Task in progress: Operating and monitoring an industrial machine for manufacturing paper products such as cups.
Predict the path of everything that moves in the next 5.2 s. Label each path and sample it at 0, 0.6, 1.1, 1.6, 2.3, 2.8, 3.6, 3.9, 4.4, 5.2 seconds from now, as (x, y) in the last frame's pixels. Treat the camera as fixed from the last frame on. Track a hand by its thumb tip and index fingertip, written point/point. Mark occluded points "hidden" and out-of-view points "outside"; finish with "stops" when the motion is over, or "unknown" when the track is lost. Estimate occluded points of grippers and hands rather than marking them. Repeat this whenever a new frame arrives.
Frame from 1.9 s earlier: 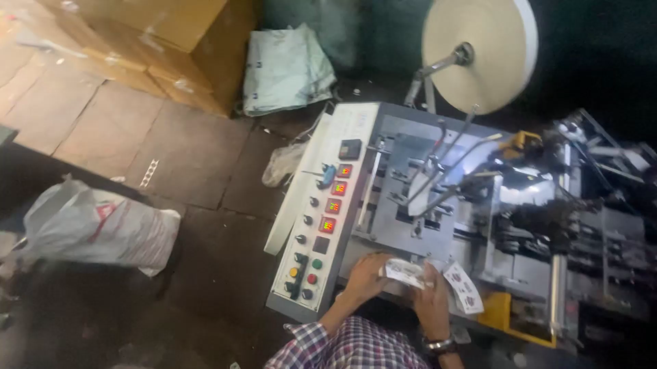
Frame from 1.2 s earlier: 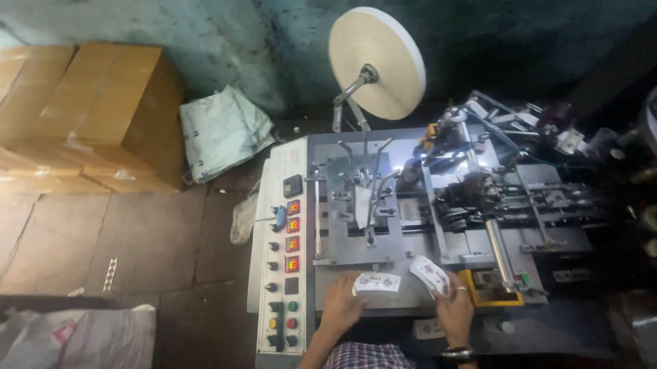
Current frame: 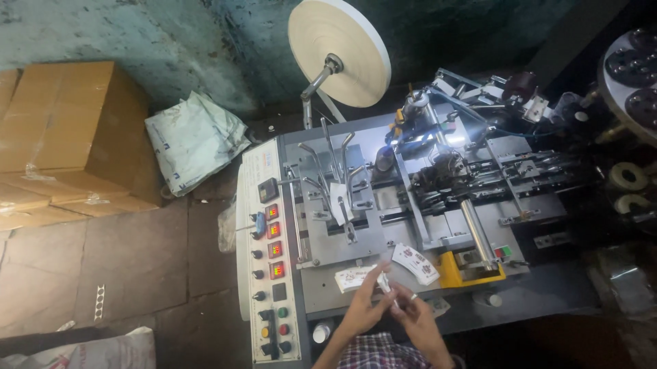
thin stack of printed paper cup blanks: (416, 263) (416, 263) (416, 263) (414, 260) (421, 263) (421, 263) (421, 263) (421, 263) (414, 263) (394, 301)
left hand: (393, 297)/(383, 261) (384, 304)/(381, 291) (355, 298)/(344, 273) (352, 294)/(340, 266) (391, 299)/(384, 265) (396, 296)/(393, 285) (355, 294)/(344, 268) (353, 293)/(346, 268) (352, 296)/(340, 268) (393, 298)/(395, 288)
right hand: (395, 304)/(396, 286) (388, 334)/(391, 312) (383, 292)/(376, 272) (419, 277)/(427, 259) (395, 337)/(401, 296) (402, 317)/(399, 298) (380, 286)/(375, 263) (381, 287)/(381, 263) (414, 278)/(426, 262) (400, 315)/(398, 297)

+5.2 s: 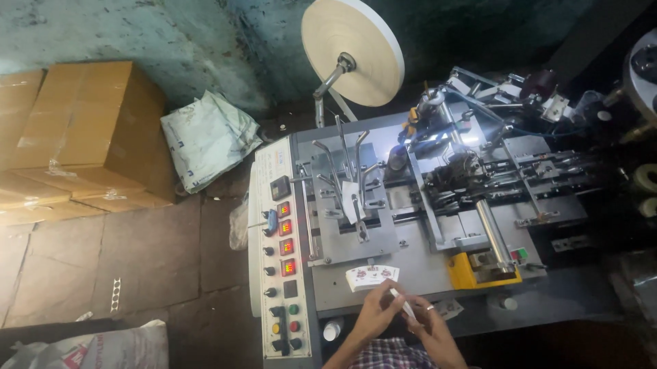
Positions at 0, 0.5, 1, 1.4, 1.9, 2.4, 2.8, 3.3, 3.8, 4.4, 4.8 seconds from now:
stack of printed paper cup blanks: (372, 276) (372, 276) (369, 281) (373, 283) (390, 296) (411, 287) (403, 286) (405, 310) (427, 281) (417, 286) (400, 320)
thin stack of printed paper cup blanks: (403, 304) (390, 317) (367, 275) hidden hidden hidden hidden hidden hidden hidden hidden
left hand: (403, 301)/(404, 291) (395, 313)/(388, 296) (362, 297)/(349, 270) (370, 291)/(357, 270) (376, 310)/(377, 281) (411, 299)/(399, 266) (411, 304)/(405, 269) (393, 319)/(399, 291) (460, 345)/(459, 285) (429, 295)/(417, 264) (409, 289)/(421, 299)
right hand: (410, 319)/(408, 300) (401, 346)/(401, 327) (392, 286)/(383, 263) (380, 291)/(384, 270) (400, 307)/(397, 279) (424, 298)/(447, 265) (401, 302)/(430, 264) (409, 330)/(418, 294) (451, 324)/(436, 301) (403, 312)/(403, 301) (396, 348)/(411, 309)

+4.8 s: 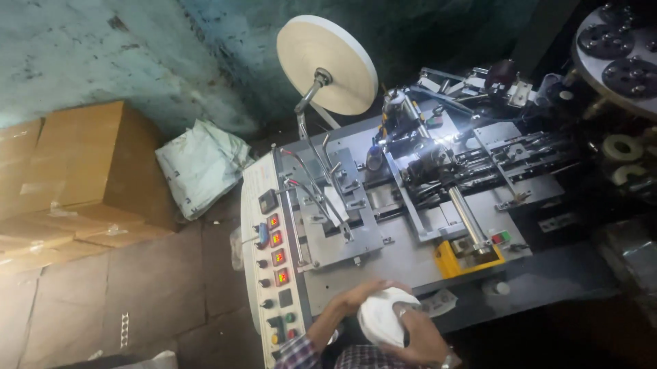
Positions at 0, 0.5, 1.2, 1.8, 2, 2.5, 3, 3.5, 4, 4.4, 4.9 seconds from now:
stack of printed paper cup blanks: (385, 316) (400, 286) (404, 276) (400, 282) (401, 305) (327, 166) (324, 188) (338, 209) (332, 203) stops
thick stack of printed paper cup blanks: (439, 302) (439, 302) (439, 302) (439, 302) (439, 302) (439, 302) (439, 302) (439, 302) (439, 302) (435, 295) (425, 312)
left hand: (393, 285)/(407, 294) (388, 303)/(393, 271) (402, 294)/(394, 264) (405, 294)/(394, 267) (383, 299)/(387, 278) (294, 130)/(307, 111) (312, 155)/(320, 156) (333, 195)/(331, 191) (347, 237)/(337, 241) (347, 258)/(343, 251) (390, 298)/(390, 293)
right hand: (386, 344)/(398, 305) (410, 303)/(409, 269) (413, 289)/(427, 260) (398, 298)/(421, 260) (437, 295)/(417, 296) (354, 189)/(357, 160) (343, 201)/(344, 205) (359, 230)/(365, 220) (447, 330)/(451, 340) (437, 309)/(432, 305) (437, 332)/(435, 323)

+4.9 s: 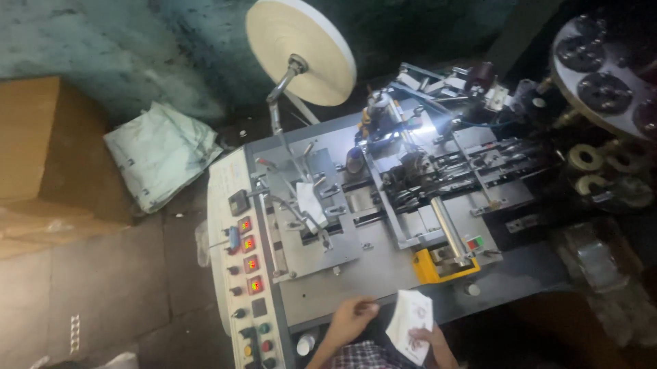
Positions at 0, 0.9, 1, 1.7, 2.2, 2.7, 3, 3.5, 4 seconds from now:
thick stack of printed paper cup blanks: (411, 324) (388, 267) (389, 264) (400, 270) stops
small stack of printed paper cup blanks: hidden hidden hidden (373, 320) (350, 312) (347, 289) (347, 285) (341, 285) (341, 285)
left hand: (372, 305)/(372, 300) (378, 272)/(384, 271) (369, 277)/(375, 270) (367, 311)/(364, 308) (344, 307)/(339, 296) (339, 305)/(328, 287) (341, 304)/(328, 281) (358, 300)/(356, 291) (351, 307)/(343, 288)
right hand: (415, 331)/(412, 321) (405, 274)/(409, 262) (405, 273)/(415, 256) (385, 328)/(380, 309) (361, 321)/(364, 313) (381, 290)/(386, 269) (409, 276)/(417, 258) (376, 311)/(369, 298) (361, 337)/(356, 311)

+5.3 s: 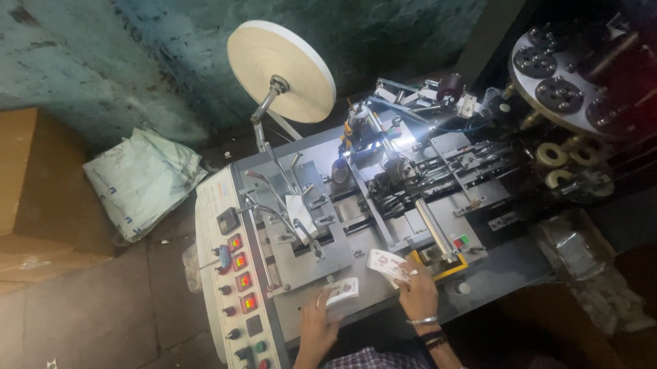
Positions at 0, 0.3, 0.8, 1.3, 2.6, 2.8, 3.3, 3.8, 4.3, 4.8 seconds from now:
left hand: (339, 319)/(326, 290) (360, 312)/(352, 285) (361, 311)/(361, 296) (360, 330)/(351, 313) (342, 314)/(327, 284) (364, 313)/(360, 288) (356, 326)/(349, 315) (335, 318)/(319, 292) (334, 315)/(320, 293) (361, 315)/(355, 288)
right hand: (399, 281)/(402, 265) (400, 279)/(407, 263) (373, 327)/(370, 306) (371, 361)/(370, 343) (397, 281)/(404, 262) (368, 318)/(366, 300) (363, 356)/(358, 330) (358, 306)/(348, 289) (401, 287)/(404, 266) (372, 321)/(367, 301)

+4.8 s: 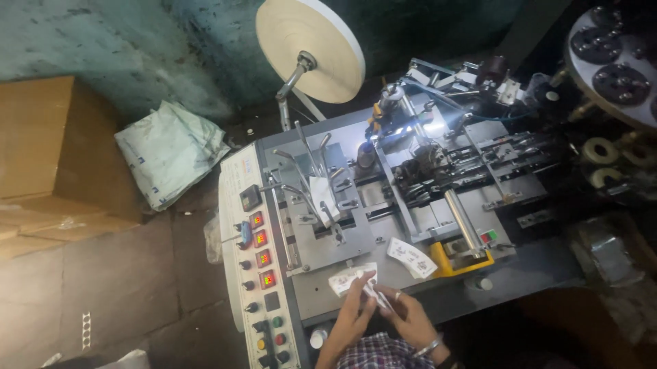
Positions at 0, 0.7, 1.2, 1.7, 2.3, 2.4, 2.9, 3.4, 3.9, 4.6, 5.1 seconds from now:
left hand: (373, 300)/(368, 273) (354, 305)/(352, 298) (342, 297)/(332, 275) (342, 296)/(329, 275) (380, 295)/(371, 268) (390, 297)/(375, 261) (371, 302)/(368, 294) (370, 319)/(365, 309) (328, 299)/(301, 280) (359, 303)/(350, 283) (343, 296)/(333, 273)
right hand: (382, 307)/(379, 287) (365, 327)/(368, 316) (370, 288)/(366, 263) (413, 273)/(417, 252) (414, 276)/(418, 260) (396, 297)/(394, 277) (378, 325)/(372, 300) (373, 344)/(376, 331) (371, 306)/(369, 274) (368, 324)/(367, 305) (363, 284)/(360, 262)

